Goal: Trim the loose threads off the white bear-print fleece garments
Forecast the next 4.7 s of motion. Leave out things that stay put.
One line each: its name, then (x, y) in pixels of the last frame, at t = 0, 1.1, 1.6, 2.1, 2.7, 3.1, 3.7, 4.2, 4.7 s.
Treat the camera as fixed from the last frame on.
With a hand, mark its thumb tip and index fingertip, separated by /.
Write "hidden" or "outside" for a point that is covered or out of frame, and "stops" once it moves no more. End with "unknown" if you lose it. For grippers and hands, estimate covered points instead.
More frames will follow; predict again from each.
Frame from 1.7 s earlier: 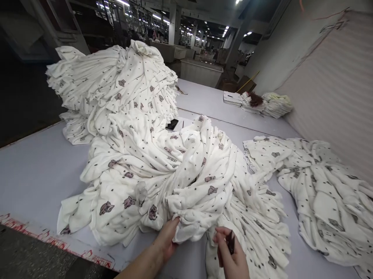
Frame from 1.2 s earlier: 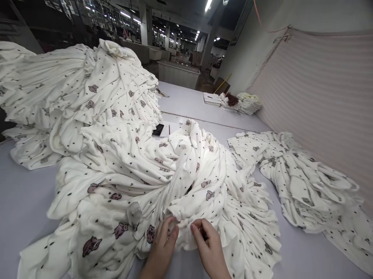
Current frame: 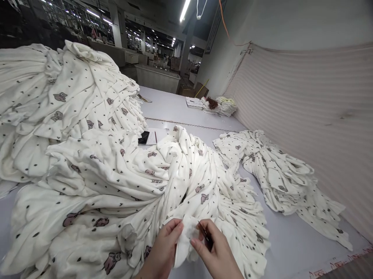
black thread snips: (207, 237) (197, 230) (213, 238) (202, 236) (216, 233) (243, 247) (250, 240) (247, 228) (259, 217)
bunch of white bear-print fleece garments: (178, 201) (176, 202) (177, 201) (177, 203) (178, 203) (180, 198) (186, 198) (196, 197) (211, 197)
left hand: (186, 221)/(189, 226) (194, 234)/(198, 233) (198, 240)/(200, 234) (192, 234)/(195, 230) (199, 274)/(203, 260) (170, 206)/(171, 209) (180, 220)/(184, 211) (196, 221)/(199, 206) (225, 208)/(223, 207)
right hand: (195, 235)/(198, 235) (201, 233)/(198, 219) (205, 239)/(206, 222) (202, 240)/(198, 221) (208, 232)/(209, 236) (235, 248)/(231, 234) (237, 231)/(236, 233) (238, 223)/(236, 229) (251, 213)/(244, 210)

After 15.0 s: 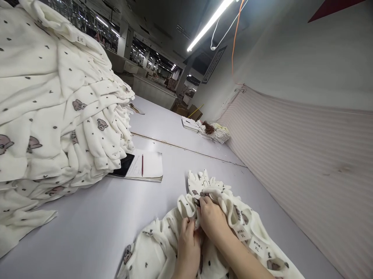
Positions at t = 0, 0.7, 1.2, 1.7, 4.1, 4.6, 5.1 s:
black thread snips: (199, 202) (204, 207) (196, 218) (197, 216) (177, 213) (174, 217) (177, 229)
left hand: (195, 230)/(198, 220) (195, 221)/(194, 213) (189, 216)/(192, 213) (191, 215)/(192, 217) unknown
right hand: (201, 207)/(198, 206) (201, 213)/(198, 214) (202, 220)/(196, 213) (203, 217)/(196, 218) (169, 218)/(170, 209) (168, 220)/(169, 224) (173, 230)/(169, 224)

